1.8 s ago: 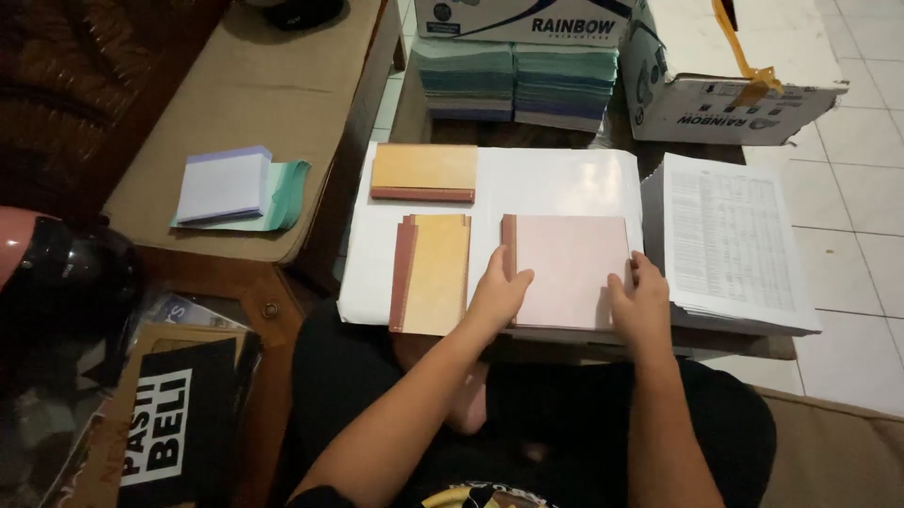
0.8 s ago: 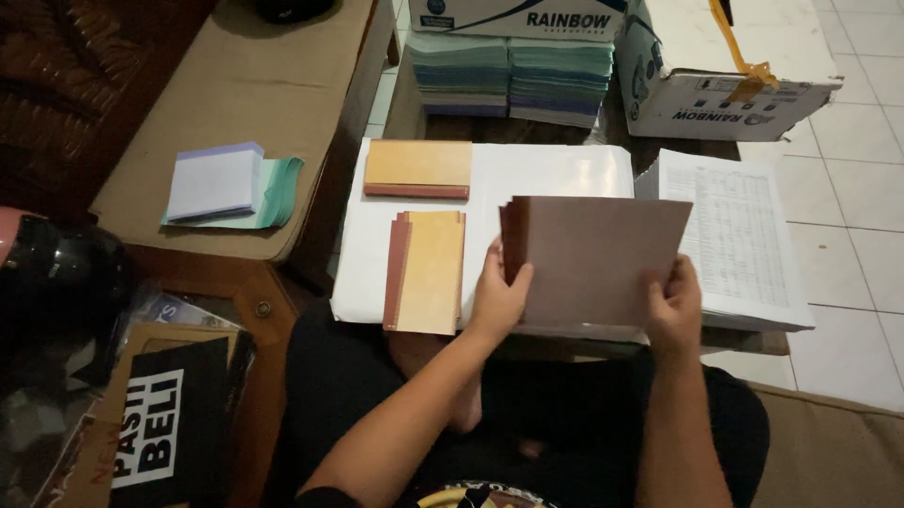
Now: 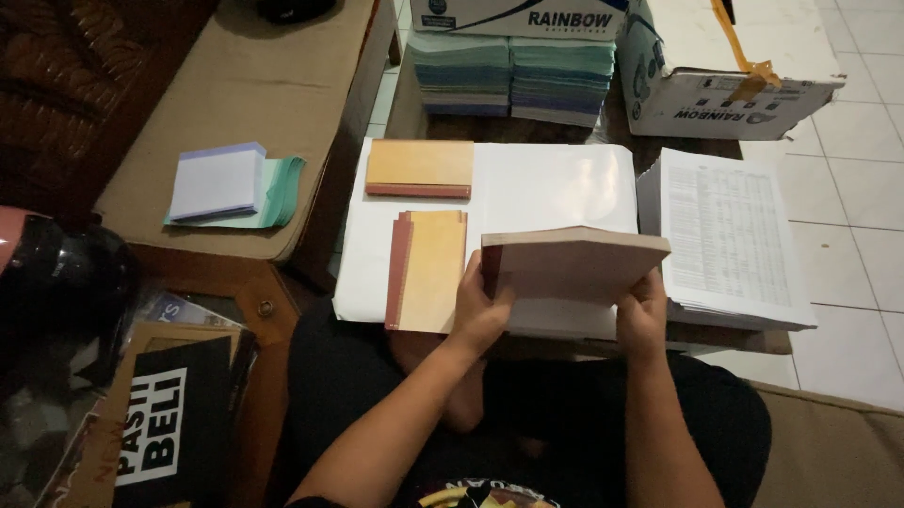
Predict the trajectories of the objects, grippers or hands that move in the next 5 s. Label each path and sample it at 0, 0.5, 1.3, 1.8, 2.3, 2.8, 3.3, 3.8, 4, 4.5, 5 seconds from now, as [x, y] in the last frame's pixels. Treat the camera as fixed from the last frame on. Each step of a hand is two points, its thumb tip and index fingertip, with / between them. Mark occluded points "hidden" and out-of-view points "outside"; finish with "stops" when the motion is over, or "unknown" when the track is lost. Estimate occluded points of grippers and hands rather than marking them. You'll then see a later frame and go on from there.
stack of pink paper sheets: [572, 265] [572, 268] [573, 265] [554, 267] [561, 271] stops
pink and yellow paper sheet: [572, 271] [574, 273] [573, 272] [554, 269] [553, 270] [552, 271] [551, 272] [555, 270] [557, 269] [552, 271] [536, 270]
left hand: [515, 279]/[510, 262] [510, 276]/[514, 264] [511, 277]/[516, 257] [511, 271]/[480, 245] [554, 291]/[555, 257] [564, 295]/[558, 256] [564, 294]/[558, 257] [561, 295]/[553, 258] [555, 294]/[552, 256] [552, 285]/[551, 257] [523, 271]/[531, 233]
right hand: [618, 287]/[627, 249] [606, 286]/[608, 271] [599, 292]/[597, 267] [585, 281]/[594, 264] [582, 279]/[593, 265] [586, 277]/[610, 255] [591, 283]/[618, 257] [614, 281]/[606, 259] [596, 279]/[585, 262] [568, 288]/[559, 271] [559, 292]/[552, 282]

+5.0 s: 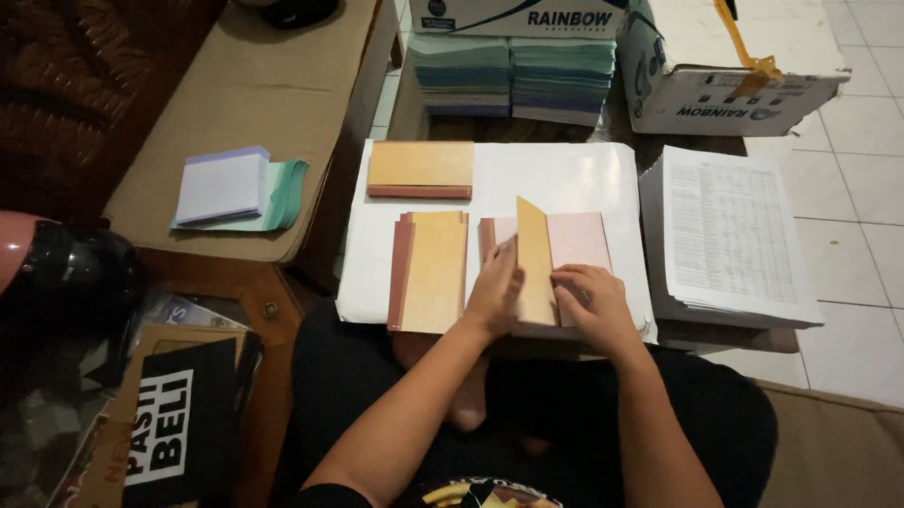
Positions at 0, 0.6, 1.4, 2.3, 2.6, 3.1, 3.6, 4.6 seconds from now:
left hand: [518, 268]/[528, 232] [545, 283]/[538, 246] [546, 271]/[538, 237] [542, 246]/[547, 219] [531, 253]/[532, 218] [533, 250]/[531, 216] [532, 254]/[529, 217] [544, 244]/[542, 217]
right hand: [557, 290]/[549, 280] [562, 300]/[549, 281] [551, 270]/[542, 235] [555, 276]/[548, 239] [567, 312]/[552, 271] [549, 248]/[535, 216] [562, 315]/[553, 276] [565, 321]/[557, 279]

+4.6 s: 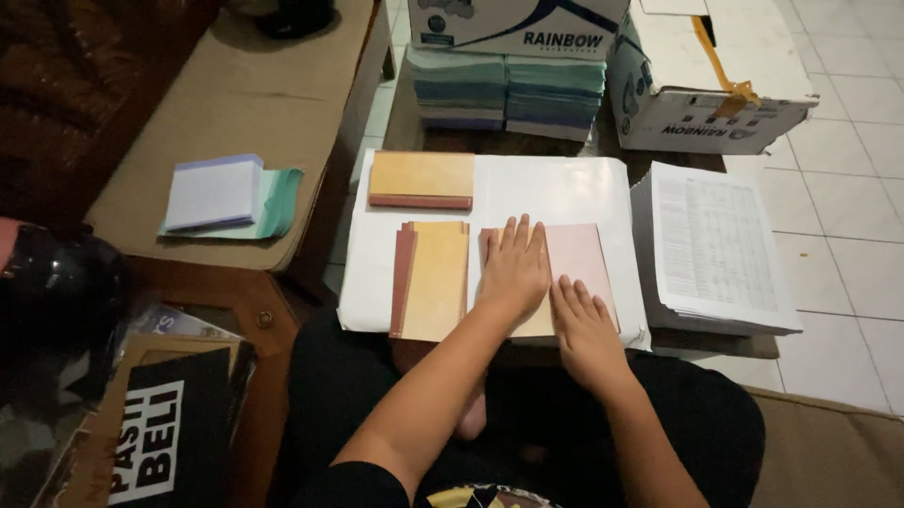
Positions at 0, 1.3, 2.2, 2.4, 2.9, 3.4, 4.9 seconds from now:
pink and yellow paper sheet: [517, 281] [517, 280] [521, 279] [520, 280] [516, 298] [438, 276] [437, 276]
left hand: [543, 253]/[540, 227] [537, 260]/[547, 232] [556, 249]/[546, 224] [557, 253]/[551, 225] [523, 360]/[550, 313] [464, 336]/[469, 288] [561, 269]/[556, 256]
right hand: [561, 329]/[553, 287] [564, 335]/[544, 293] [549, 291]/[555, 257] [551, 289]/[560, 255] [564, 287]/[558, 254] [561, 285]/[559, 256] [557, 306]/[557, 269]

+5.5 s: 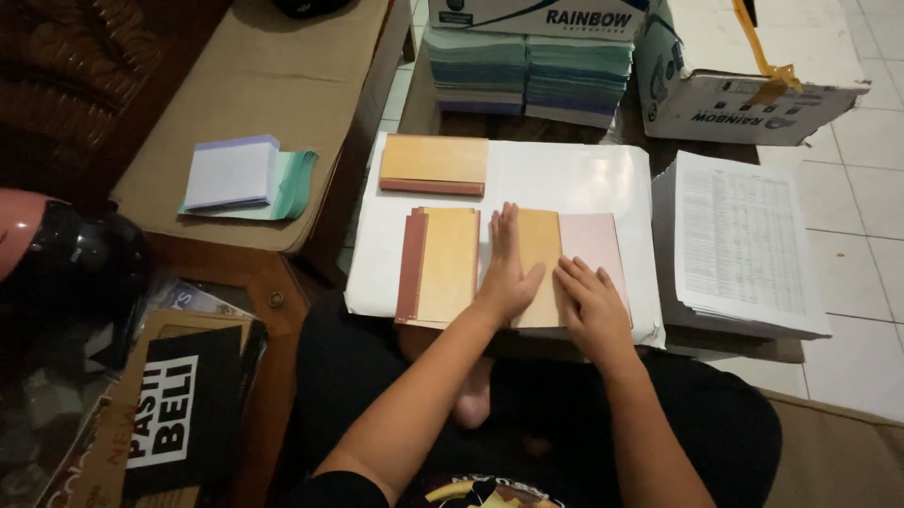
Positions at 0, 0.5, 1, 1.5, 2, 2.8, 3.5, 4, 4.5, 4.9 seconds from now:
pink and yellow paper sheet: [534, 268] [529, 270] [531, 269] [527, 271] [527, 270] [528, 268] [530, 270] [529, 270] [522, 279] [443, 263]
left hand: [540, 269]/[516, 209] [548, 256]/[556, 221] [548, 251]/[549, 218] [548, 254]/[547, 219] [545, 251]/[549, 218] [548, 252]/[550, 219] [556, 235]/[562, 212] [555, 240]/[560, 214] [520, 328]/[547, 287] [470, 321]/[473, 276]
right hand: [564, 298]/[552, 268] [571, 321]/[555, 278] [562, 265]/[549, 228] [569, 293]/[557, 254] [567, 282]/[562, 247] [568, 278]/[553, 241] [573, 322]/[566, 279] [565, 273]/[563, 241] [579, 265]/[570, 239] [573, 267]/[564, 245]

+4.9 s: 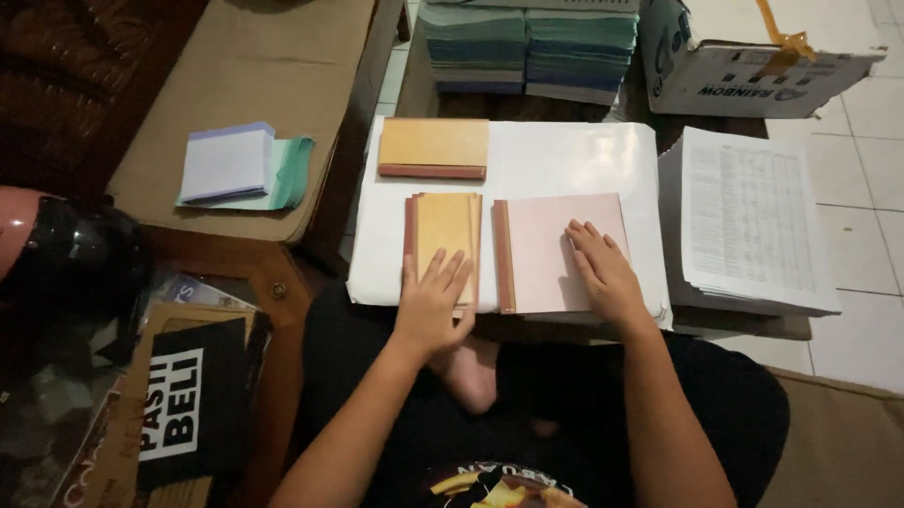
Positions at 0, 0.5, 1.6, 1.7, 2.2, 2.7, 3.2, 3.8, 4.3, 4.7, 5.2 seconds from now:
pink and yellow paper sheet: [559, 254] [559, 254] [562, 248] [562, 248] [545, 250] [526, 255] stops
left hand: [471, 309]/[473, 263] [563, 269]/[563, 233] [569, 243]/[567, 243] [572, 246]/[567, 243] [537, 265]/[535, 277] [553, 263]/[560, 230] [549, 232]/[558, 198] [548, 227]/[554, 196] [561, 222]/[565, 198] [552, 220]/[561, 197] [568, 219]/[562, 190]
right hand: [575, 251]/[565, 229] [573, 259]/[568, 231] [586, 268]/[571, 253] [584, 268]/[570, 253] [591, 267]/[590, 234] [569, 284]/[551, 247] [572, 288]/[554, 247] [573, 291]/[567, 250] [574, 311]/[560, 272] [568, 247]/[560, 209] [572, 295]/[566, 257]

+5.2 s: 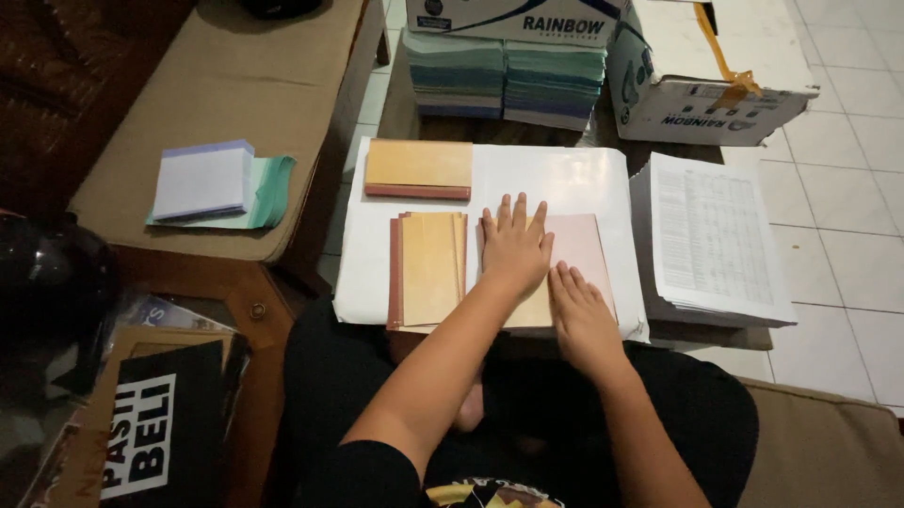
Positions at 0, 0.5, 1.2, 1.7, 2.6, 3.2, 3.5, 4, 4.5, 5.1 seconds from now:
pink and yellow paper sheet: [516, 272] [515, 287] [430, 268] stops
pink and yellow paper sheet: hidden [546, 265] [546, 265] [546, 265] [551, 271] [546, 272] [546, 268] [536, 266] [519, 271] [514, 273]
left hand: [551, 236]/[544, 208] [542, 371]/[555, 294] [461, 325]/[459, 282] [549, 280]/[551, 247] [550, 249]/[543, 224] [553, 281]/[549, 249] [552, 265]/[547, 267] [528, 258]/[541, 251] [537, 269]/[536, 243] [540, 256]/[543, 224]
right hand: [555, 309]/[549, 272] [567, 286]/[557, 250] [566, 285]/[559, 250] [561, 282]/[557, 249] [560, 337]/[581, 263] [575, 287]/[606, 263] [580, 294]/[559, 274] [557, 296]/[548, 278] [556, 294]/[544, 283] [555, 301]/[539, 268]

